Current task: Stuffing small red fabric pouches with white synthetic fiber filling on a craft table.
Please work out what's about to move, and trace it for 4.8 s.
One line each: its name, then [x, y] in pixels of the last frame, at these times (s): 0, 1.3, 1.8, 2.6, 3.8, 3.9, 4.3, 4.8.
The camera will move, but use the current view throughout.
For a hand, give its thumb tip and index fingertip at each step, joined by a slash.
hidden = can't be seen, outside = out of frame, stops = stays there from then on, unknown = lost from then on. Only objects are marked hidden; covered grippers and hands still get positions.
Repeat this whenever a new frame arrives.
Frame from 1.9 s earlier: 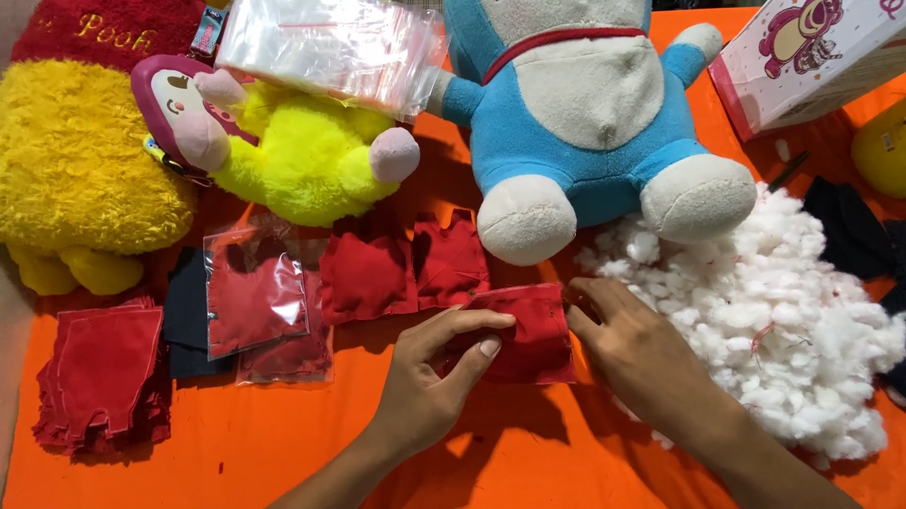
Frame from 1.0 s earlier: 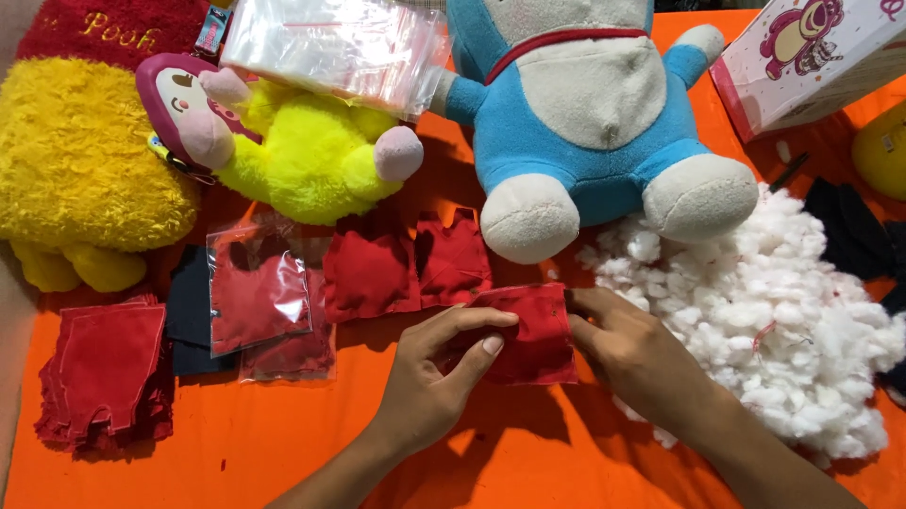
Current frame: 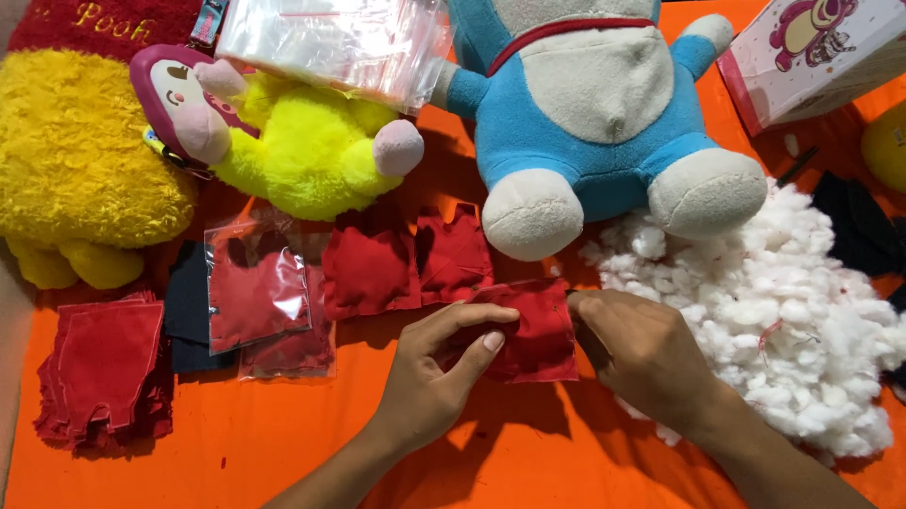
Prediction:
red fabric pouch: [524, 332] [525, 333] [525, 332] [527, 327] [498, 330] [490, 327] [482, 331] [496, 319]
left hand: [498, 334]/[515, 318] [516, 345]/[508, 290] [519, 353]/[518, 302] [519, 356]/[536, 328] [474, 335]/[492, 326] [461, 332]/[479, 319] [457, 331]/[472, 317] [481, 329]/[487, 295]
right hand: [586, 320]/[571, 308] [575, 336]/[563, 326] [559, 356]/[542, 330] [559, 365]/[537, 338] [631, 287]/[606, 279] [633, 283]/[607, 276] [580, 317]/[573, 312] [570, 317]/[568, 278]

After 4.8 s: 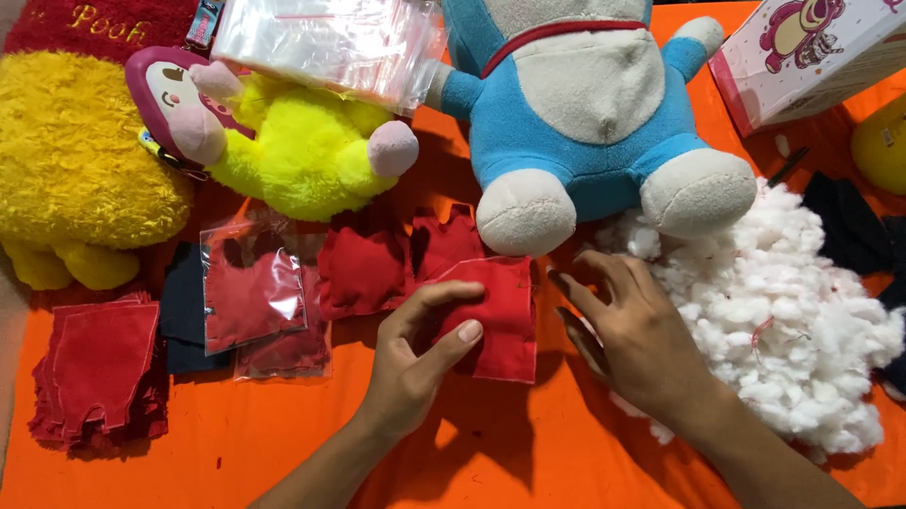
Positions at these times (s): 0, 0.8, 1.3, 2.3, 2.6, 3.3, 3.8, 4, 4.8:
red fabric pouch: [488, 318] [495, 328] [497, 326] [501, 328] [499, 328] [513, 348] [530, 379] [522, 369] [500, 325]
small white fiber tuft: hidden hidden hidden [558, 310] [565, 311] [548, 308] [535, 306] stops
pinch of white fiber filling: hidden hidden hidden hidden hidden hidden hidden [616, 273] [559, 320]
left hand: [474, 328]/[480, 294] [488, 331]/[501, 311] [489, 329]/[501, 311] [488, 329]/[502, 312] [488, 329]/[500, 311] [502, 347]/[498, 272] [527, 376]/[545, 328] [520, 364]/[533, 302] [491, 322]/[486, 280]
right hand: [562, 316]/[561, 277] [568, 332]/[551, 321] [572, 317]/[552, 295] [576, 303]/[573, 287] [586, 290]/[577, 269] [552, 329]/[553, 299] [565, 313]/[563, 293] [607, 277]/[631, 247] [556, 340]/[571, 317]

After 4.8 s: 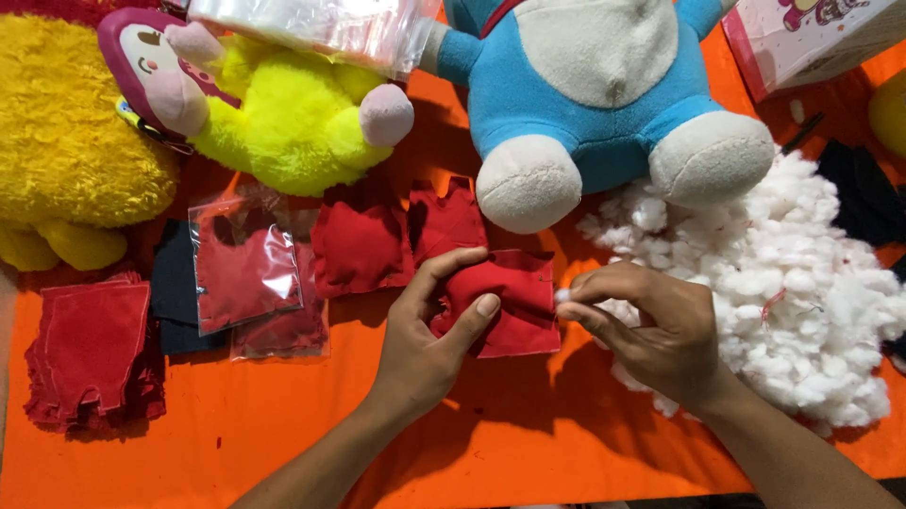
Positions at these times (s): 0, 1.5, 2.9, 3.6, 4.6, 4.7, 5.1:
red fabric pouch: [503, 301] [527, 314] [530, 323] [525, 312] [528, 321] [528, 318] [531, 314]
left hand: [493, 297]/[488, 255] [521, 342]/[535, 305] [521, 342]/[541, 318] [518, 336]/[533, 311] [524, 344]/[542, 321] [520, 344]/[540, 319] [517, 335]/[516, 277]
right hand: [560, 315]/[576, 292] [553, 345]/[526, 320] [548, 365]/[527, 349] [548, 354]/[530, 331] [544, 361]/[523, 353] [543, 361]/[525, 351] [547, 352]/[534, 340]

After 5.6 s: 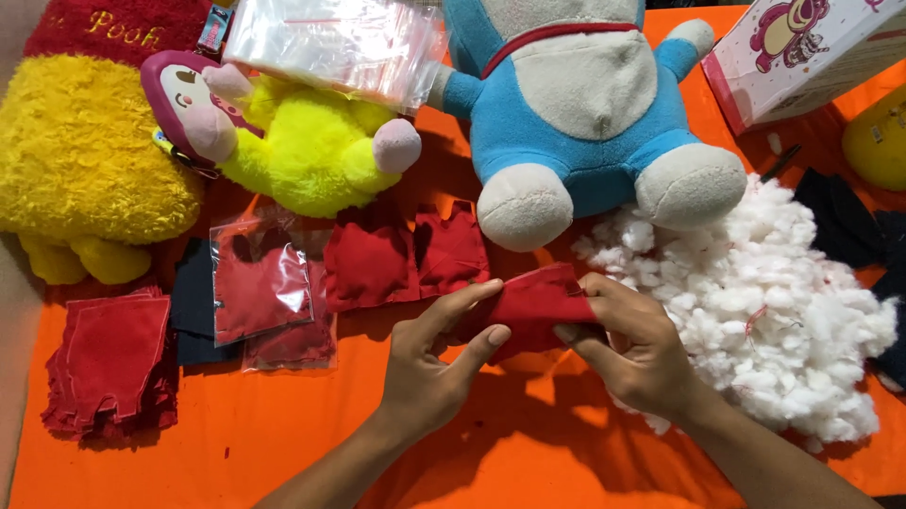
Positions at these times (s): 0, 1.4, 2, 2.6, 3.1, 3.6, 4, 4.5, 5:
red fabric pouch: [527, 310] [527, 336] [516, 336] [509, 337] [505, 335] [498, 334] [507, 335] [497, 327] [494, 320]
left hand: [504, 330]/[495, 282] [511, 350]/[528, 326] [512, 362]/[527, 334] [531, 373]/[521, 344] [524, 358]/[518, 331] [523, 352]/[520, 324] [522, 357]/[502, 319] [510, 337]/[485, 318] [509, 333]/[493, 302]
right hand: [557, 335]/[543, 312] [536, 350]/[545, 361] [546, 349]/[544, 350] [548, 359]/[538, 344] [552, 348]/[523, 305] [534, 340]/[519, 307] [547, 333]/[548, 312] [547, 326]/[539, 306] [575, 319]/[536, 294]

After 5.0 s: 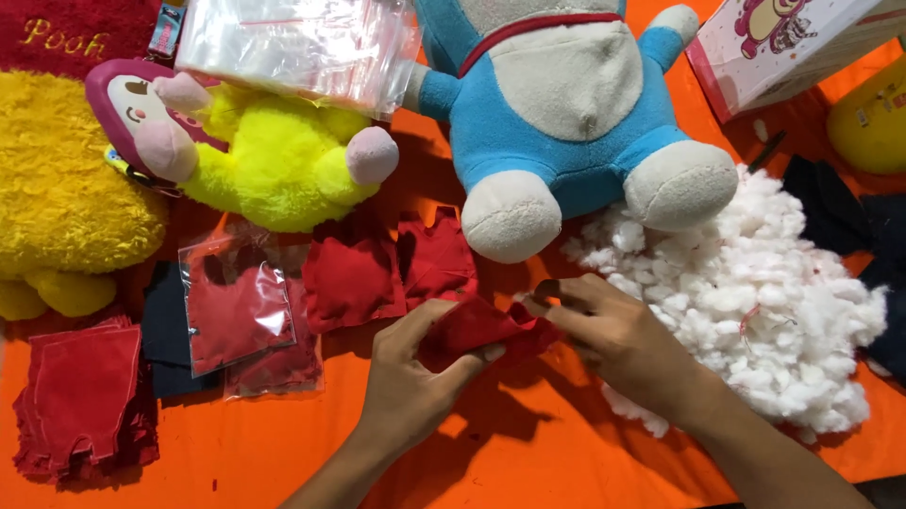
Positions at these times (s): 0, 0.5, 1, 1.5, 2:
red fabric pouch: [486, 334] [494, 337] [498, 345] [506, 362] [503, 359]
small white fiber tuft: [524, 300] [545, 305] hidden hidden hidden
left hand: [502, 347]/[483, 315] [498, 346]/[487, 305] [513, 357]/[499, 332] [524, 370]/[518, 344] [521, 373]/[515, 342]
right hand: [569, 324]/[528, 302] [555, 312]/[551, 290] [572, 315]/[561, 285] [547, 350]/[543, 320] [531, 389]/[509, 367]

